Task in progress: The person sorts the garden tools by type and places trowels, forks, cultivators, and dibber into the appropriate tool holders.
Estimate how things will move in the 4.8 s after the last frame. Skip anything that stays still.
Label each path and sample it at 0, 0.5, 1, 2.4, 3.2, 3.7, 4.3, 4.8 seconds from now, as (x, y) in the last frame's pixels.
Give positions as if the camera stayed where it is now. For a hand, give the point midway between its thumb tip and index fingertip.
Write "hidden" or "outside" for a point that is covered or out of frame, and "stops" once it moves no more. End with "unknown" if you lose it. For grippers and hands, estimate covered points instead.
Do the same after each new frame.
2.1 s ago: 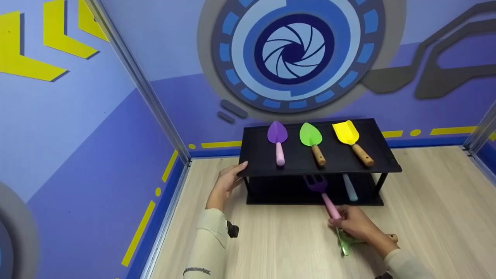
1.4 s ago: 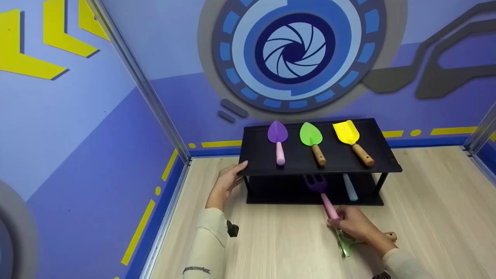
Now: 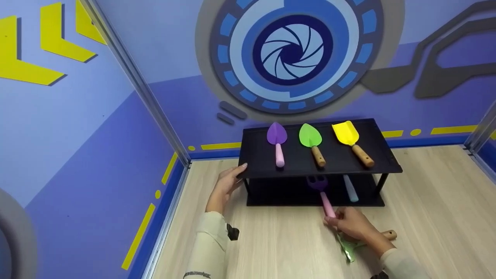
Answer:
purple garden fork with pink handle: (324, 197) (323, 194) (323, 192) (319, 184) stops
right hand: (332, 223) (330, 220) (331, 216) (323, 208) stops

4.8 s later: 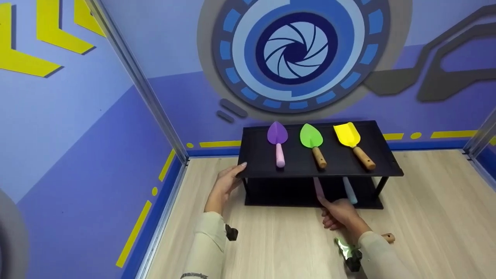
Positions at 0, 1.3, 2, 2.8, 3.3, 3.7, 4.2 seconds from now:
green hand rake with wooden handle: (357, 246) (357, 246) (365, 244) (363, 245) (353, 240) (342, 235) (329, 234)
right hand: (324, 209) (370, 216) (381, 236) (383, 248) (373, 248) (362, 246) (343, 244)

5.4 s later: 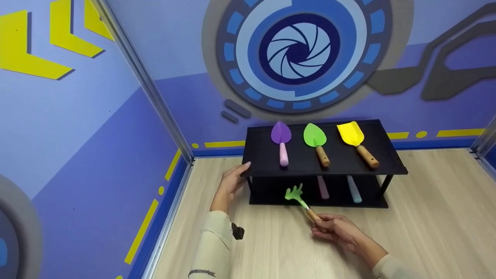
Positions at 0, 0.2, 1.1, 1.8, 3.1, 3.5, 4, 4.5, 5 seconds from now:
green hand rake with wooden handle: (307, 208) (301, 207) (290, 202) (284, 198) (281, 196) (282, 192) (281, 191) (281, 188) (282, 184)
right hand: (316, 222) (309, 220) (294, 218) (288, 216) (282, 225) (282, 222) (283, 222) (281, 218) (282, 215)

